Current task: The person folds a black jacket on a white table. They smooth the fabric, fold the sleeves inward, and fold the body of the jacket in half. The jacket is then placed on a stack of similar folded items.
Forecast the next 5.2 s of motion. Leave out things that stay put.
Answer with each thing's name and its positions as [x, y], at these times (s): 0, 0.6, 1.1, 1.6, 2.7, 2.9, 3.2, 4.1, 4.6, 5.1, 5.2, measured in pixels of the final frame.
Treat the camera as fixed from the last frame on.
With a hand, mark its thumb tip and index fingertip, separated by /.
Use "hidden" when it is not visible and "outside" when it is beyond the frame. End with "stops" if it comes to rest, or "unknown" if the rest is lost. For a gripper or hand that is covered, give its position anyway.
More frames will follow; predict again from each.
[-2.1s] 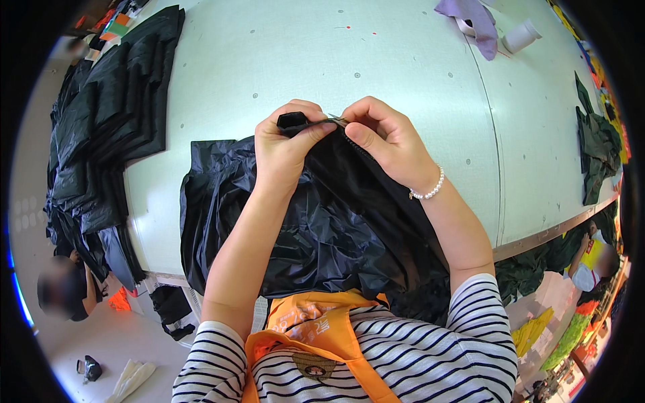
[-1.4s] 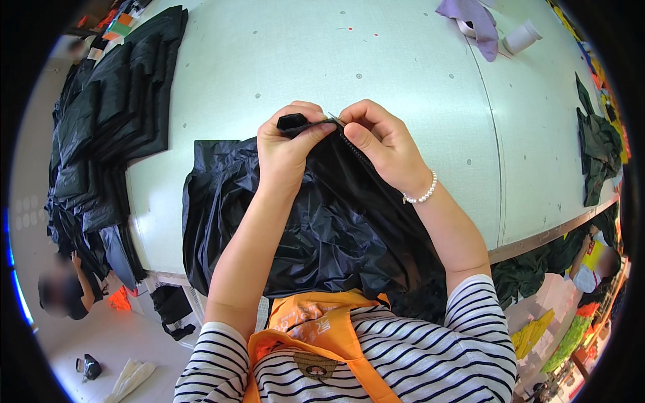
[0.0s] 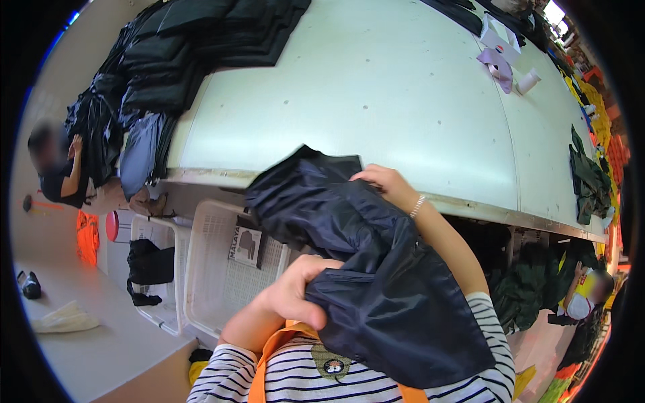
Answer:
black jacket: [368, 257] [396, 299] [419, 62] [389, 112] [379, 100] [384, 72] [419, 73] [435, 77] [438, 80] [435, 78] [433, 78]
small metal thread snips: hidden hidden hidden [429, 168] hidden hidden [442, 123] [456, 124] [444, 125] [436, 119] [435, 118]
left hand: [317, 333]/[358, 284] [342, 282]/[330, 270] unknown
right hand: [374, 191]/[359, 177] [532, 292]/[532, 279] unknown

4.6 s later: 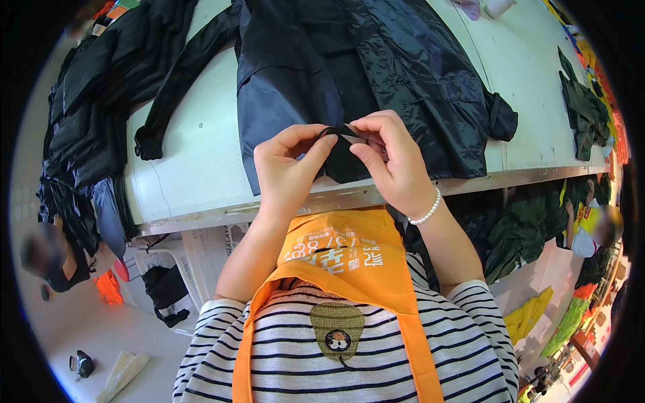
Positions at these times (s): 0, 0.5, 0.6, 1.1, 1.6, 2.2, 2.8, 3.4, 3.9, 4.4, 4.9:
black jacket: [345, 62] [338, 63] [335, 63] [329, 61] [332, 60] [337, 64] [295, 63] [293, 72] [307, 75] [301, 78] [300, 79]
small metal thread snips: [363, 140] [347, 136] [345, 135] [340, 135] [357, 122] hidden hidden hidden [294, 144] [294, 136] [279, 142]
left hand: [329, 139]/[326, 131] [325, 138]/[325, 131] [324, 138]/[324, 132] [321, 139]/[320, 132] [324, 139]/[323, 132] [173, 129]/[163, 136] [215, 150]/[201, 157] [252, 142]/[256, 137] [268, 131]/[274, 135] [264, 139]/[263, 137] [263, 132]/[266, 130]
right hand: [354, 148]/[358, 128] [344, 144]/[344, 128] [343, 145]/[343, 129] [340, 143]/[337, 130] [349, 136]/[350, 122] [396, 156]/[401, 156] [292, 153]/[289, 138] [283, 152]/[278, 144] [282, 144]/[282, 138] [279, 150]/[285, 129] [274, 148]/[280, 137]

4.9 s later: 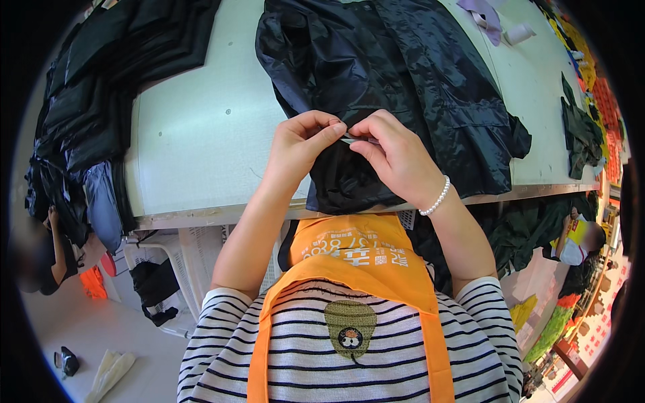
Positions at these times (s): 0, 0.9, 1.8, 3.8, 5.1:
black jacket: [388, 83] [391, 84] [399, 99] [398, 99] [397, 94]
small metal thread snips: [361, 141] [424, 130] [404, 169] [434, 146] [400, 148]
left hand: [340, 128]/[339, 126] [282, 239]/[273, 237] [371, 177]/[371, 148] [369, 122]/[366, 126] [359, 145]/[355, 147]
right hand: [356, 146]/[361, 136] [405, 133]/[408, 133] [389, 170]/[392, 160] [417, 147]/[429, 138] [398, 152]/[399, 141]

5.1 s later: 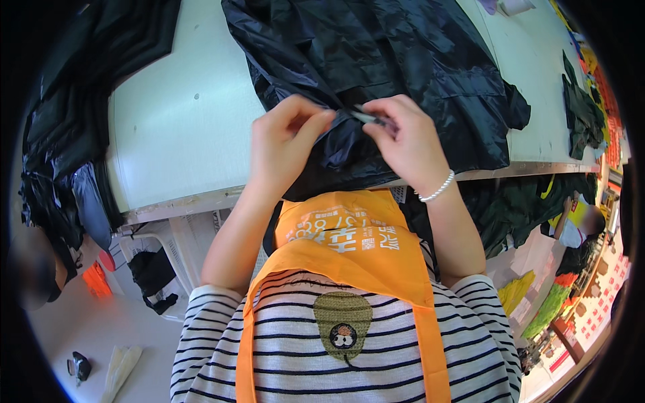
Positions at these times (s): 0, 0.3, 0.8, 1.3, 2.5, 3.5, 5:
black jacket: [373, 60] [377, 68] [385, 87] [396, 80] [410, 82] [404, 95] [392, 105]
small metal thread snips: [374, 120] [410, 132] [380, 147] [393, 129] hidden [441, 181] [374, 208]
left hand: [323, 120]/[320, 122] [253, 241]/[254, 248] [286, 311]/[282, 315] [352, 154]/[336, 134] [329, 127]/[323, 123] [287, 195]/[289, 209] [334, 207]/[329, 220]
right hand: [373, 124]/[373, 112] [392, 132]/[394, 120] [369, 159]/[368, 140] [373, 140]/[370, 130] [368, 174]/[351, 135] [420, 157]/[424, 161] [370, 219]/[373, 205]

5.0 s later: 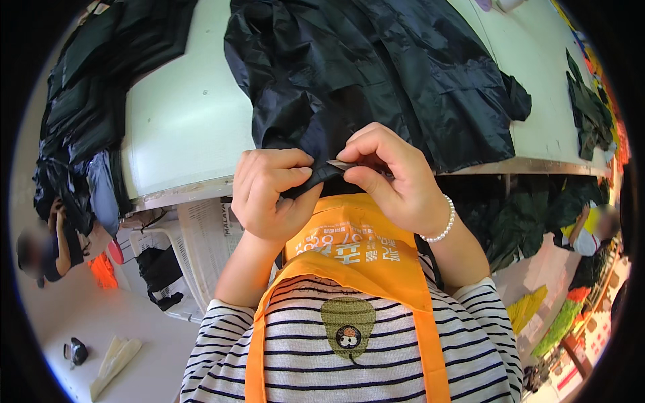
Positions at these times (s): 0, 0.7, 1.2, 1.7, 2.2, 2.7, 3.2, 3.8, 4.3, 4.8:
black jacket: [363, 71] [388, 88] [397, 90] [405, 86] [425, 84] [454, 87] [456, 84] [411, 78] [450, 78] [409, 74]
small metal thread snips: [350, 166] [441, 163] [468, 145] [472, 142] [468, 133] [502, 136] [496, 134] [525, 125] [485, 155] [486, 118]
left hand: [314, 172]/[302, 174] [283, 201]/[284, 174] [433, 162]/[429, 143] [397, 158]/[385, 135] [444, 156]/[439, 151] [474, 140]/[470, 131] [483, 138]/[483, 130] [370, 175]/[366, 160] [470, 111]/[459, 95] [420, 122]/[434, 121]
right hand: [346, 178]/[348, 162] [435, 167]/[445, 160] [464, 136]/[465, 146] [467, 130]/[460, 141] [455, 132]/[454, 130] [499, 146]/[499, 131] [495, 140]/[498, 132] [517, 115]/[523, 116] [486, 152]/[493, 140] [474, 115]/[469, 117]

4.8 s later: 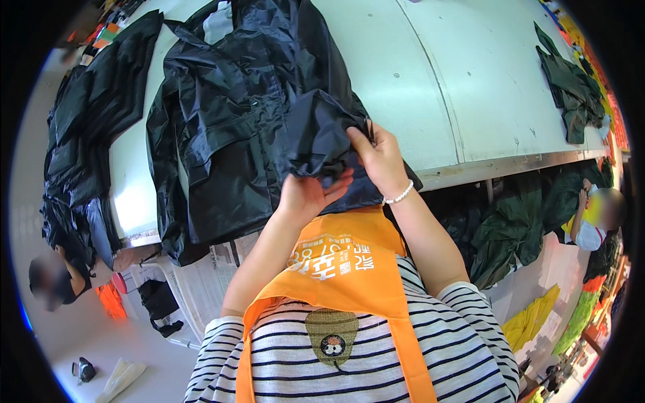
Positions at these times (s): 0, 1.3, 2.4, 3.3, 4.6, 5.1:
black jacket: [267, 116] [256, 109] [255, 112] [251, 113] [256, 109] [259, 111]
small metal thread snips: [370, 132] [373, 108] [354, 130] [358, 137] [358, 130] [404, 124]
left hand: [300, 158]/[322, 151] [304, 143]/[306, 142] [313, 147]/[313, 143] [319, 140]/[313, 138] [309, 148]/[310, 132] [302, 142]/[302, 129]
right hand: [348, 135]/[347, 139] [345, 125]/[336, 124] [334, 133]/[334, 128] [349, 144]/[353, 133] [334, 144]/[327, 133] [390, 117]/[389, 111]

